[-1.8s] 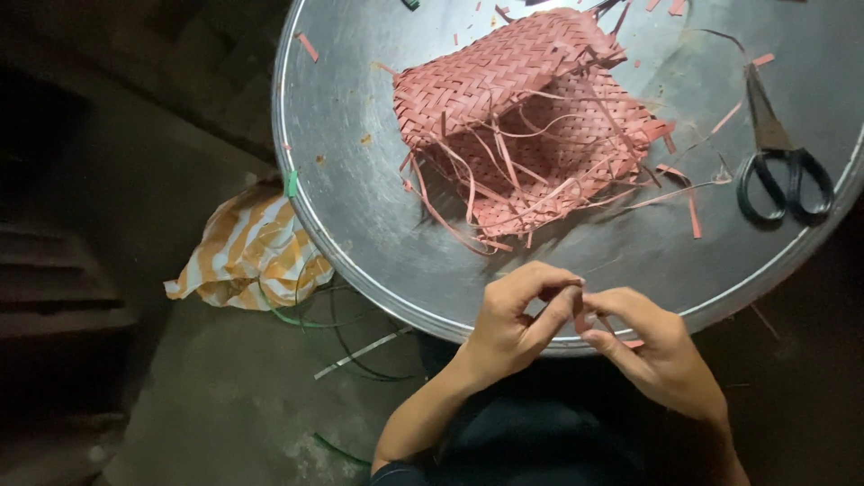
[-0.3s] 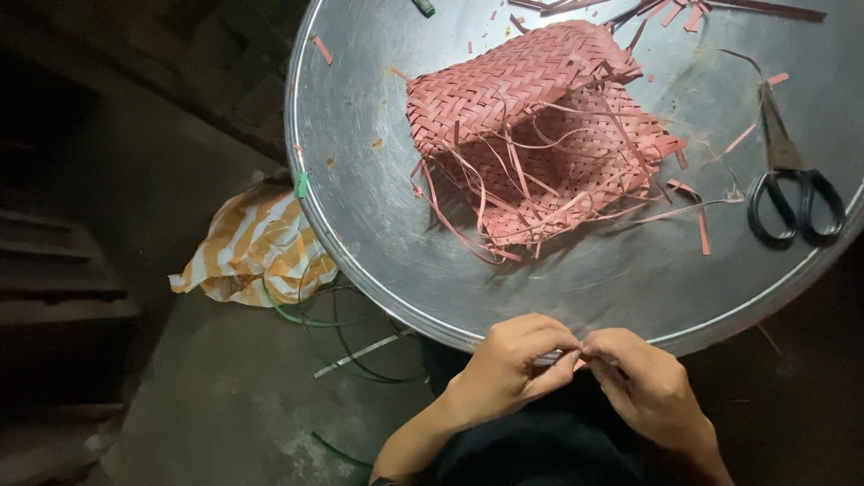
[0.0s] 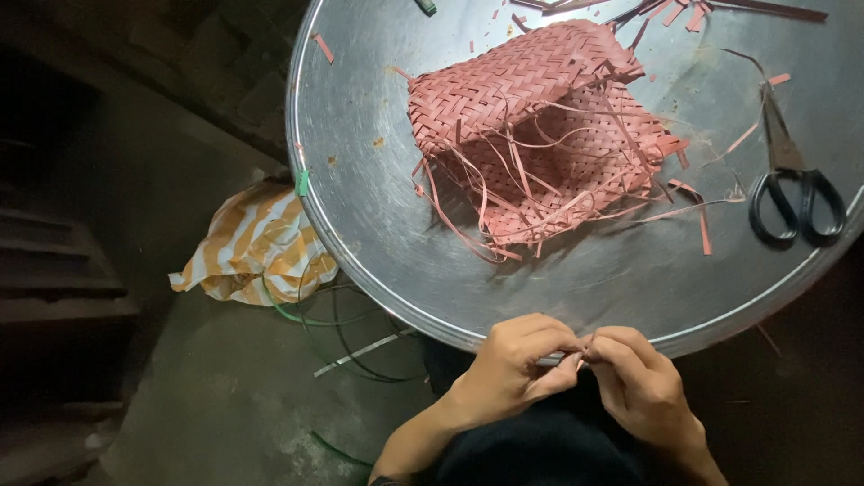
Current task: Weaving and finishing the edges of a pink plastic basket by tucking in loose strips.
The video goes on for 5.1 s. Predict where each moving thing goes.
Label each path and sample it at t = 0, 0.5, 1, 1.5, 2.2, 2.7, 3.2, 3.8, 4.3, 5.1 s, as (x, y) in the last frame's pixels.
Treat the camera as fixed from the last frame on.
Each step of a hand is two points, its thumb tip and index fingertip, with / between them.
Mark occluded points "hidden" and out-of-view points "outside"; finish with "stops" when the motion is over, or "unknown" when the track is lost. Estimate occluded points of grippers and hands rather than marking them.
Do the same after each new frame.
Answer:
thin pink plastic strip: (583, 356) (565, 337) (437, 316) (310, 351) (497, 341) (634, 302) (634, 276) (649, 269) (609, 218) (606, 216)
thin pink plastic strip: hidden hidden (713, 399) (851, 145) (739, 136) stops
left hand: (580, 358)/(583, 351) (549, 312)/(551, 315) (331, 287)/(335, 286) (220, 361)/(224, 355) (447, 331)/(453, 336) (550, 298)/(556, 294) (531, 236)/(515, 226) (511, 235)/(509, 225) (526, 231)/(519, 223) (536, 228)/(535, 228)
right hand: (593, 356)/(587, 352) (585, 381)/(584, 386) (341, 473)/(355, 456) (269, 375)/(280, 375) (658, 308)/(659, 262) (607, 330)/(600, 311) (603, 317)/(597, 291) (593, 300)/(591, 278) (565, 253)/(558, 240) (548, 251)/(547, 245)

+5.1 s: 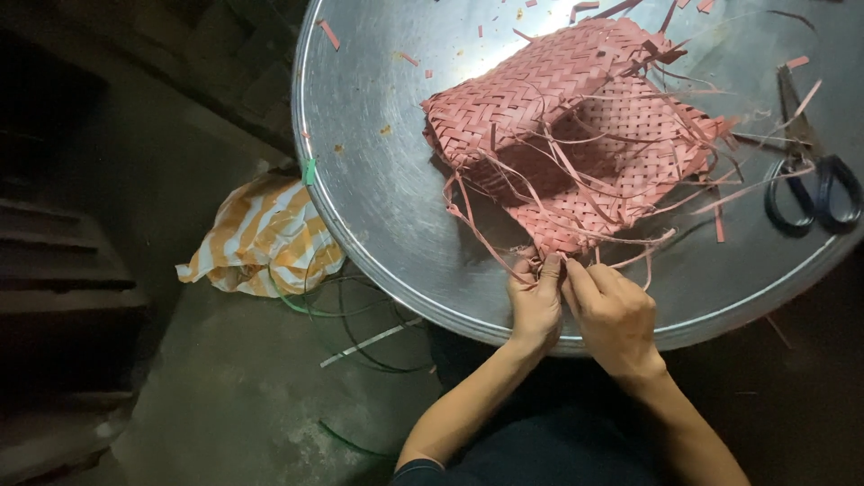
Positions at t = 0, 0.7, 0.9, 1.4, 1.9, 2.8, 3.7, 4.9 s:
thin pink plastic strip: (632, 243) (632, 234) (626, 227) (639, 236) (641, 246) (623, 260) (626, 247) (630, 246)
left hand: (556, 247)/(555, 247) (557, 254)/(556, 244) (569, 282)/(562, 246) (579, 267)/(576, 259) (595, 276)/(587, 265) (593, 289)/(587, 283) (576, 270)/(588, 262) (585, 268)/(586, 267)
right hand: (569, 274)/(568, 268) (569, 262)/(568, 253) (587, 269)/(582, 257) (590, 261)/(590, 255) (607, 269)/(612, 262) (607, 267)/(611, 257) (595, 269)/(604, 258) (595, 265)/(591, 264)

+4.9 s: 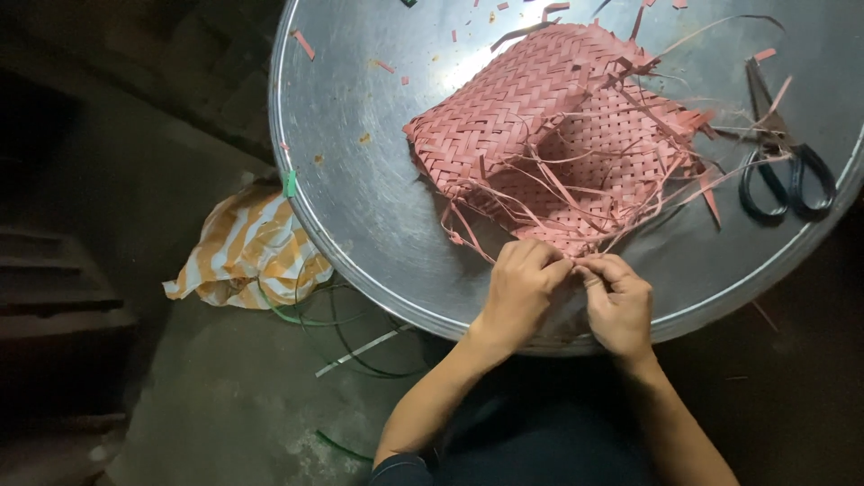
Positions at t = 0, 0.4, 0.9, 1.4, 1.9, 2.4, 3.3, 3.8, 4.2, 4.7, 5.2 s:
pink woven basket: (553, 139) (553, 138) (554, 141) (554, 144) (554, 139) (537, 149) (533, 157) (514, 175) (516, 172) (515, 172) (519, 181)
thin pink plastic strip: (610, 244) (609, 247) (590, 269) (593, 266) (553, 285) (541, 325) (455, 223) (441, 213) (451, 219) (459, 222) (467, 225)
left hand: (568, 269)/(569, 268) (557, 264)/(547, 264) (526, 252)/(519, 250) (567, 273)/(566, 262) (538, 262)/(547, 255) (521, 288)/(529, 266) (445, 189)/(428, 173) (434, 200)/(428, 194) (443, 214)/(434, 208) (454, 227)/(440, 223) (456, 231)/(445, 223)
right hand: (578, 265)/(574, 264) (575, 267)/(571, 262) (582, 277)/(582, 272) (574, 279)/(573, 277) (554, 297)/(553, 294) (577, 389)/(553, 368) (472, 249)/(461, 248) (469, 225)/(457, 226) (467, 215)/(466, 214) (478, 221)/(473, 221) (489, 225)/(476, 219)

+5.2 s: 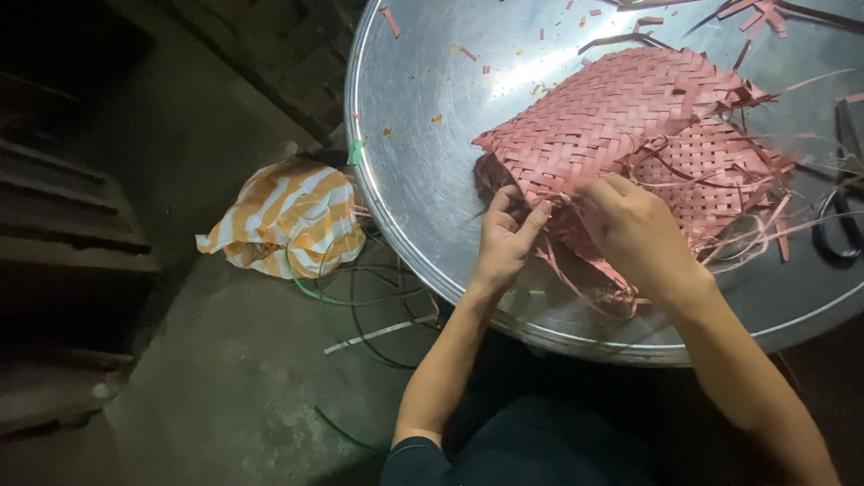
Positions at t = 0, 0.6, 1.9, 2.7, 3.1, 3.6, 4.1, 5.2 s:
thin pink plastic strip: (564, 200) (559, 203) (577, 212) (571, 214) (572, 213) (578, 214) stops
right hand: (588, 203)/(576, 196) (580, 215)/(567, 190) (599, 217)/(594, 215) (585, 225)/(572, 213) (567, 227)/(584, 230) (566, 235)/(583, 228) (571, 235)/(580, 233) (608, 221)/(601, 219)

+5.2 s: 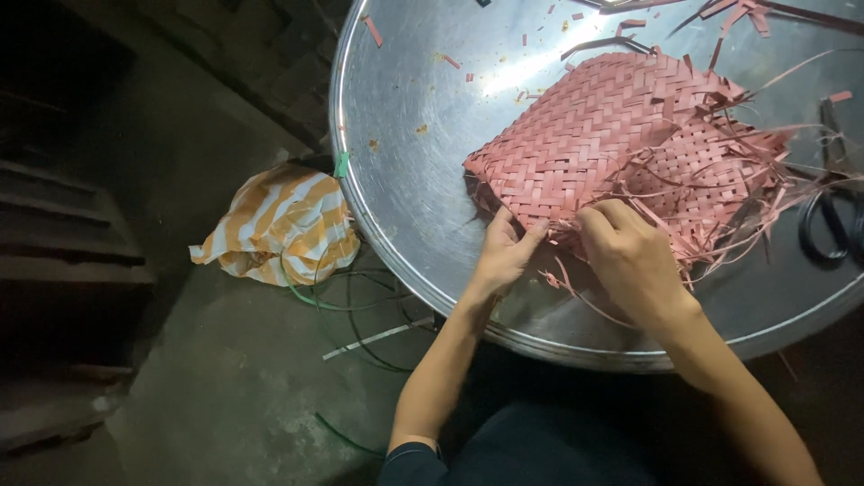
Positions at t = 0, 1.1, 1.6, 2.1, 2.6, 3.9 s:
left hand: (546, 219)/(535, 208) (560, 234)/(553, 224) (558, 239)/(554, 230) (556, 238)/(552, 222) (562, 246)/(558, 237) (577, 236)/(566, 236)
right hand: (592, 226)/(584, 225) (597, 222)/(581, 214) (605, 214)/(600, 213) (609, 214)/(599, 210) (594, 226)/(587, 225) (580, 243)/(578, 245)

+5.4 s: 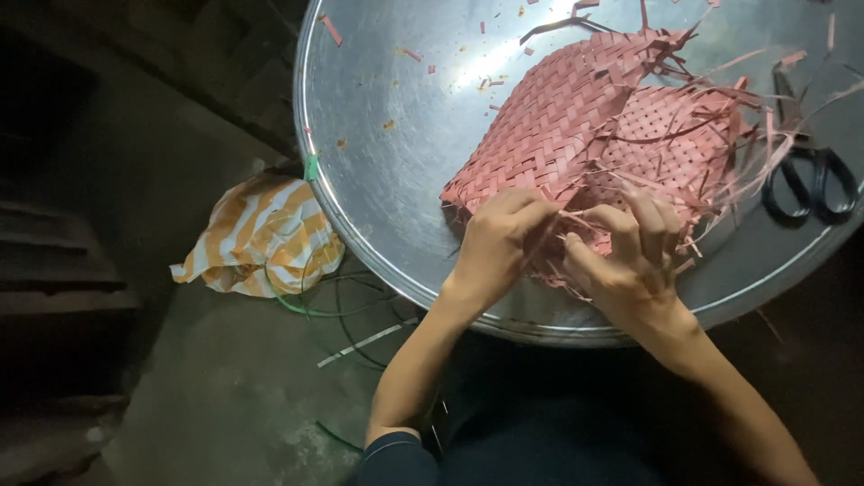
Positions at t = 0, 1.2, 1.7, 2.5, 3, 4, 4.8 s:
pink woven basket: (603, 153) (602, 160) (601, 161) (602, 145) (595, 143) (584, 139) (584, 139)
thin pink plastic strip: (574, 217) (568, 224) (558, 232) (561, 210) (558, 211) (549, 216) (551, 221)
left hand: (551, 216)/(554, 214) (543, 229)/(558, 219) (547, 242)/(553, 232) (543, 224)/(557, 220) (550, 229)/(559, 213) (541, 223)/(544, 220) (518, 216)/(512, 214)
right hand: (573, 235)/(575, 239) (573, 230)/(578, 227) (563, 249)/(561, 244) (560, 218)/(555, 216) (556, 222)/(556, 218) (558, 225)/(553, 215) (569, 225)/(571, 232)

